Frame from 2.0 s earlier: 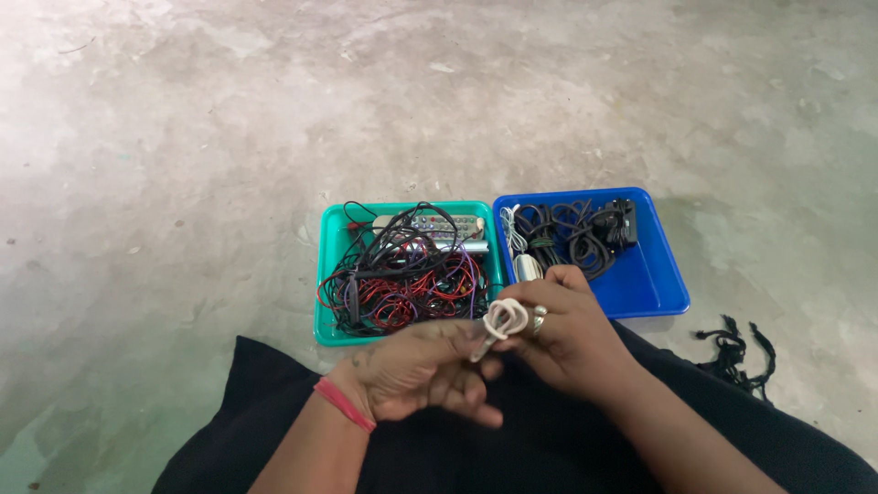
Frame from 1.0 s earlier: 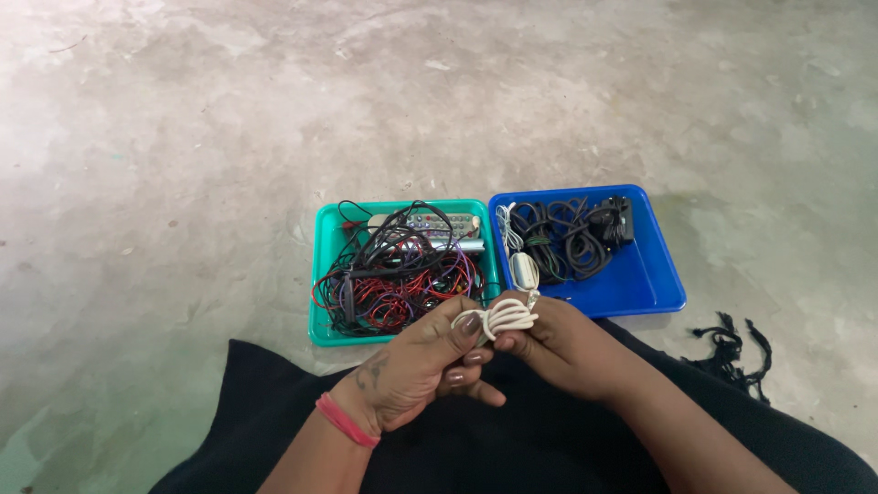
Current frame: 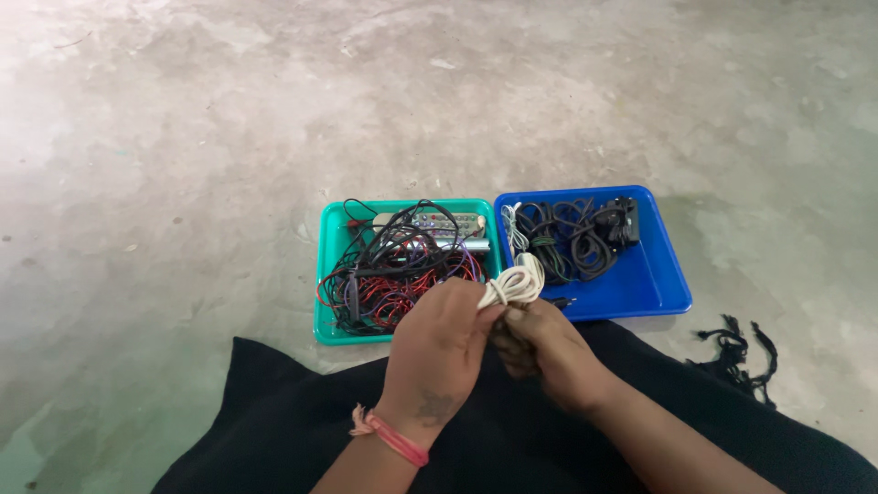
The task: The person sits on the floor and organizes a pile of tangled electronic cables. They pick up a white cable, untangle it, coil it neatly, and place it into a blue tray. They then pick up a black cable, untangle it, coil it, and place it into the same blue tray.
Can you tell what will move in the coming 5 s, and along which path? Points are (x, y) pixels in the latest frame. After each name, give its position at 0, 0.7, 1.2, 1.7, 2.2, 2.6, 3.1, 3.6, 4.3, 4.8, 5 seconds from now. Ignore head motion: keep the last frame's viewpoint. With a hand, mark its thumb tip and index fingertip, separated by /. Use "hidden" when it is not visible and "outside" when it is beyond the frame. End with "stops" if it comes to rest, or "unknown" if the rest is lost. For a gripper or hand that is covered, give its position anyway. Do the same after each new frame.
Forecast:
white USB cable: (506, 290) (499, 325) (497, 314) (486, 305) (480, 295) (480, 298) (486, 294) (488, 299) (495, 293) (484, 305) (489, 308)
left hand: (498, 310)/(486, 302) (485, 305)/(519, 288) (499, 321)/(517, 295) (480, 296)/(487, 301) (464, 281)/(485, 283) (466, 285)/(490, 292) (477, 290)/(487, 292) (493, 308)/(475, 289) (496, 306)/(507, 297) (473, 293)/(488, 298) (483, 303)/(497, 300)
right hand: (512, 307)/(508, 331) (508, 330)/(489, 339) (499, 326)/(493, 331) (496, 339)/(492, 305) (509, 339)/(504, 318) (497, 344)/(496, 320) (506, 329)/(505, 294) (508, 337)/(512, 321) (511, 327)/(508, 305) (515, 322)/(507, 317) (513, 322)/(505, 314)

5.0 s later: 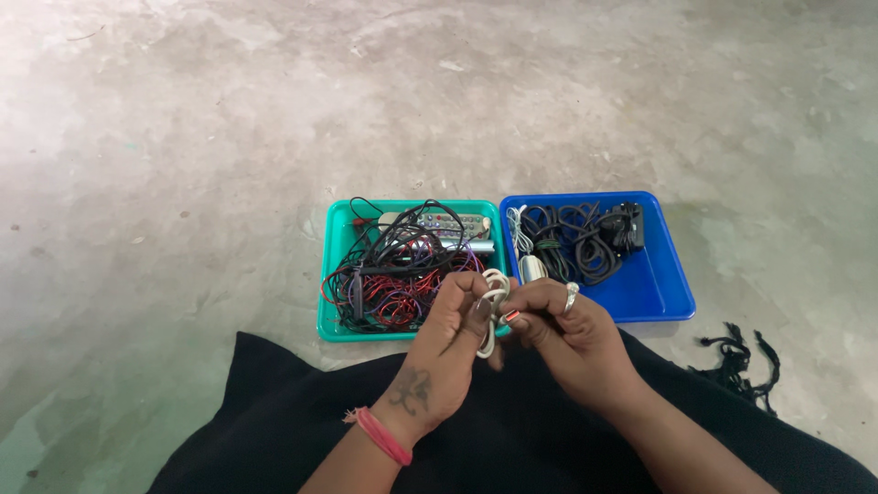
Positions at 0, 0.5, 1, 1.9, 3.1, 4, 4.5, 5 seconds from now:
white USB cable: (492, 307) (489, 303) (494, 296) (495, 302) (479, 296) (479, 300) (482, 292) (491, 290)
left hand: (487, 302)/(501, 299) (510, 326)/(502, 313) (506, 316)/(501, 309) (470, 299)/(480, 268) (485, 294)/(491, 284) (477, 295)/(501, 298) (472, 289)/(485, 279) (509, 303)/(508, 283)
right hand: (517, 321)/(508, 313) (515, 325)/(507, 303) (514, 324)/(520, 311) (514, 317)/(530, 304) (511, 326)/(503, 299) (540, 285)/(524, 282) (531, 297)/(523, 291) (577, 265)/(557, 268)

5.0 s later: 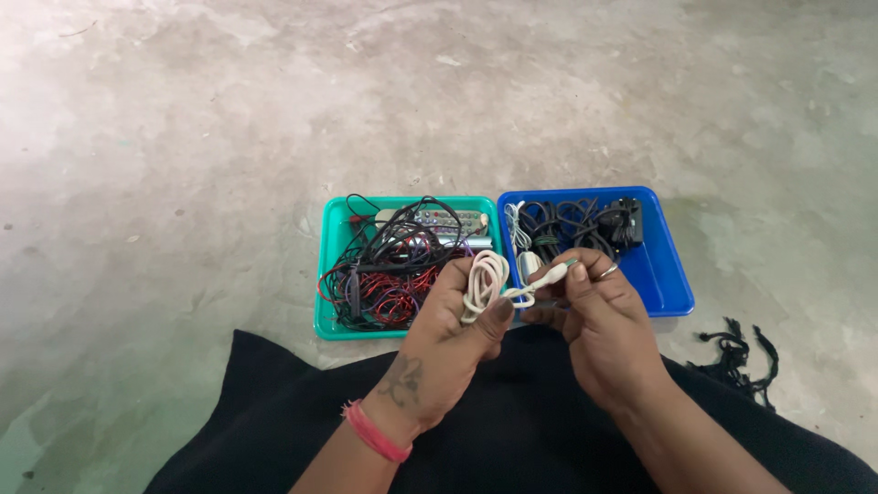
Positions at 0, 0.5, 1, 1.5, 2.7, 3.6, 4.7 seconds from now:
white USB cable: (490, 287) (504, 317) (496, 306) (509, 307) (480, 330) (485, 324) (497, 313)
left hand: (508, 300)/(507, 281) (518, 332)/(517, 310) (506, 319)/(492, 291) (490, 306)/(515, 304) (475, 288)/(458, 306) (482, 283)/(479, 293) (485, 289)/(507, 303)
right hand: (577, 262)/(556, 265) (555, 280)/(547, 253) (530, 338)/(500, 300) (520, 347)/(503, 325) (518, 336)/(505, 323) (502, 328)/(503, 312) (514, 319)/(523, 312)

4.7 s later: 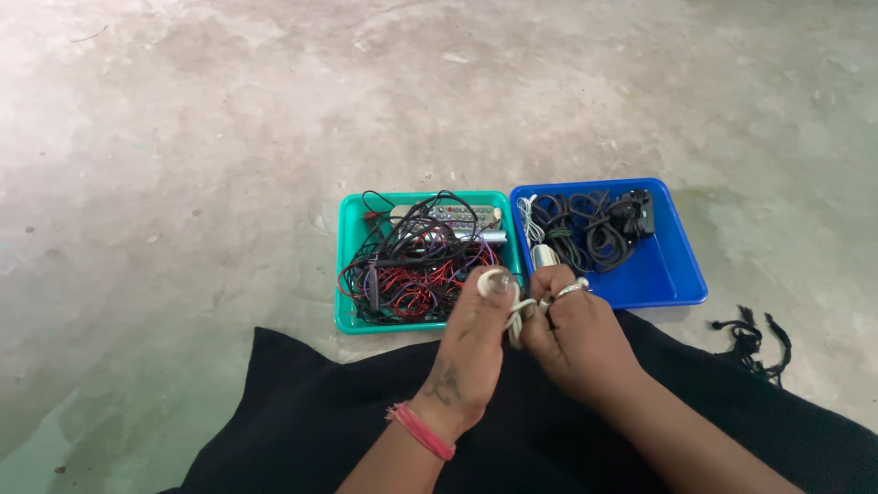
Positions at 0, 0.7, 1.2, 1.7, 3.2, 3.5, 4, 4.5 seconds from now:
white USB cable: (509, 303) (486, 298) (483, 293) (490, 301) (493, 300) (497, 298) (496, 294) (491, 294)
left hand: (498, 279)/(520, 293) (478, 278)/(499, 277) (457, 270)/(489, 271) (484, 287)/(510, 293) (488, 297)/(508, 286) (510, 298)/(517, 286) (504, 299)/(501, 282) (508, 305)/(507, 281)
right hand: (526, 309)/(535, 302) (535, 294)/(530, 278) (531, 284)/(515, 284) (518, 320)/(507, 305) (508, 321)/(512, 300) (519, 318)/(531, 295) (535, 304)/(535, 286) (524, 297)/(529, 297)

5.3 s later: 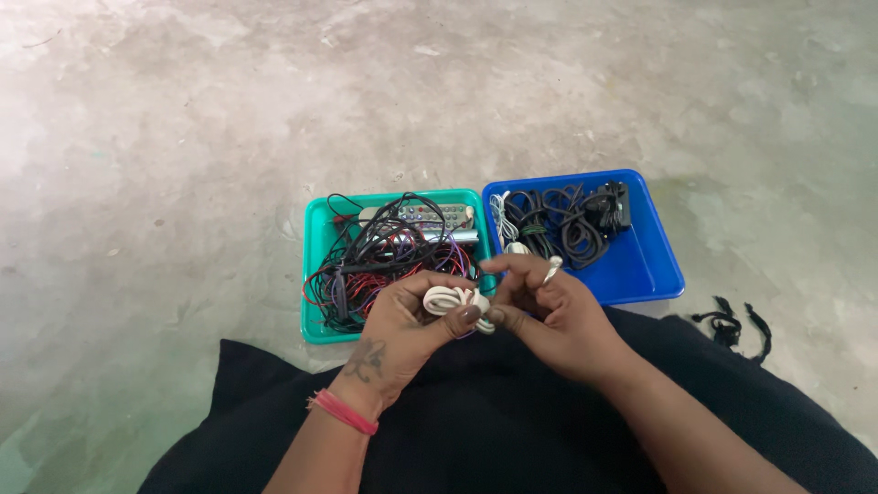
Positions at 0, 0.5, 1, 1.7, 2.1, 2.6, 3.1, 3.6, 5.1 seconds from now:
white USB cable: (461, 305) (467, 313) (464, 303) (475, 307) (468, 297) (458, 290) (466, 295) (479, 312) (587, 266)
left hand: (474, 313)/(473, 290) (475, 317)/(481, 300) (475, 311)/(470, 288) (486, 320)/(478, 292) (488, 304)/(480, 276) (471, 286)/(470, 274) (482, 298)/(477, 283) (495, 310)/(490, 304) (453, 275)/(470, 271)
right hand: (494, 314)/(485, 275) (495, 327)/(496, 313) (498, 316)/(495, 298) (504, 311)/(502, 309) (492, 309)/(486, 277) (486, 301)/(483, 285) (491, 289)/(486, 284) (498, 284)/(490, 287) (598, 279)/(599, 251)

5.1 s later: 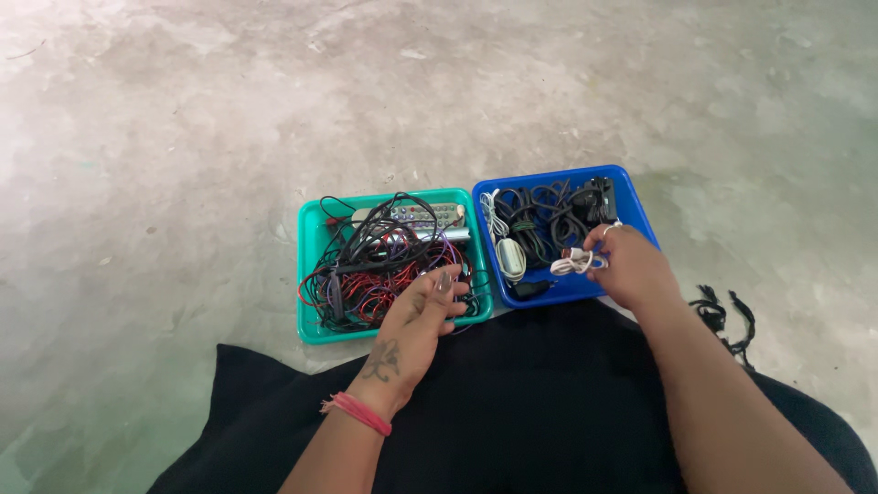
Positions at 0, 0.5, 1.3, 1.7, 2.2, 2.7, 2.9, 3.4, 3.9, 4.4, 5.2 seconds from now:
white USB cable: (578, 262) (573, 282) (580, 284) stops
black neckband earphone cable: (377, 261) (377, 261) (377, 261) (377, 261) (366, 244) (366, 202) (398, 215) (431, 240) (451, 227) (471, 219) (479, 253)
left hand: (446, 275)/(462, 270) (447, 278)/(465, 275) (458, 329)/(443, 304) (442, 313)/(428, 293) (398, 302)/(377, 279) (349, 236)/(339, 213) (359, 246)/(391, 219) (381, 246)/(406, 226) (380, 238)/(394, 224) (437, 280)/(410, 224) (485, 330)/(441, 245)
right hand: (590, 275)/(590, 247) (594, 275)/(583, 268) (478, 308)/(460, 270) (466, 321)/(456, 266) (464, 324)/(456, 262) (468, 309)/(465, 259) (468, 291)/(482, 227) (471, 372)/(446, 344) (491, 271)/(484, 270) (535, 225)/(524, 229) (487, 272)/(491, 262)

